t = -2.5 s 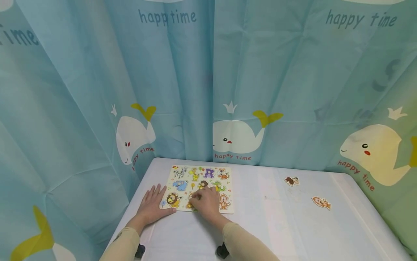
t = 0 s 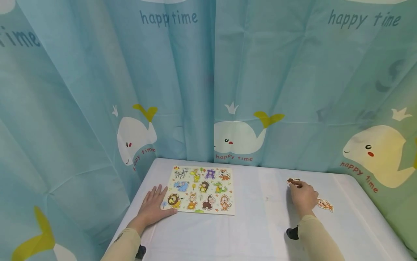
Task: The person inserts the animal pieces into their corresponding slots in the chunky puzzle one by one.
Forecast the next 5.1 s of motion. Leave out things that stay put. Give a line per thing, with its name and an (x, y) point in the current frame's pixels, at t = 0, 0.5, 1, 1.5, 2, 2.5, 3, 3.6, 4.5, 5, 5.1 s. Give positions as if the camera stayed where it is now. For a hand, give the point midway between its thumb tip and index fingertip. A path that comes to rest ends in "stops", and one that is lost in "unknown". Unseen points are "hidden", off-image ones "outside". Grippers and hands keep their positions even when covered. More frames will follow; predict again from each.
dark brown gorilla puzzle piece: (294, 182) (293, 181) (293, 181) (293, 181) (293, 181) (292, 181) (293, 181) (292, 181) (285, 177) (271, 176) (269, 176)
right hand: (296, 186) (299, 185) (299, 184) (299, 184) (298, 184) (299, 184) (299, 184) (300, 184) (290, 178) (275, 176) (273, 176)

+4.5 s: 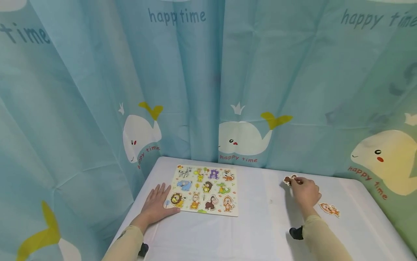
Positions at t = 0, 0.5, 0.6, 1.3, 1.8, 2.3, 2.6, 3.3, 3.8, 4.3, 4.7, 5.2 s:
dark brown gorilla puzzle piece: (291, 180) (276, 178) (274, 178) (256, 182) (239, 190) (227, 198) (221, 201) (212, 203) stops
right hand: (296, 181) (280, 179) (278, 179) (258, 182) (242, 191) (229, 197) (223, 199) (215, 202) (212, 203) stops

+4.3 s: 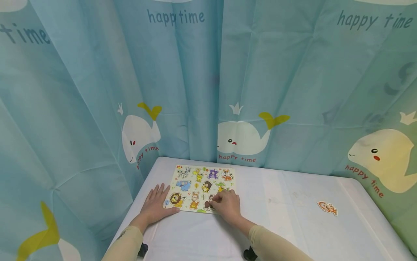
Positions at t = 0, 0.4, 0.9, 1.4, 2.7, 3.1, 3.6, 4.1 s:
right hand: (211, 204) (212, 204) (212, 204) (212, 204) (229, 191) (245, 190) (275, 190) (305, 194)

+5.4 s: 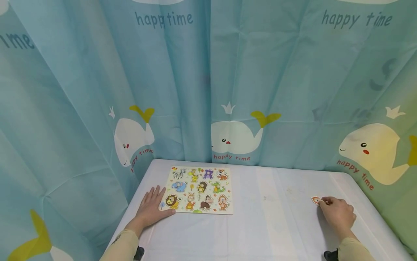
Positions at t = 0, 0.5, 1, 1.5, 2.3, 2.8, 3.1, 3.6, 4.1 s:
orange monkey puzzle piece: (319, 202) (318, 201) (318, 202) (314, 199) (309, 199) stops
right hand: (325, 202) (325, 203) (325, 203) (319, 202) (312, 201) stops

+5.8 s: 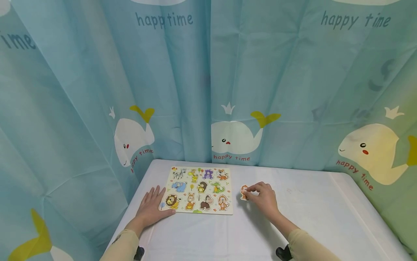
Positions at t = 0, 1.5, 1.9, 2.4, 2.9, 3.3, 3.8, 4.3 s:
orange monkey puzzle piece: (245, 193) (224, 202) stops
right hand: (245, 194) (224, 204) stops

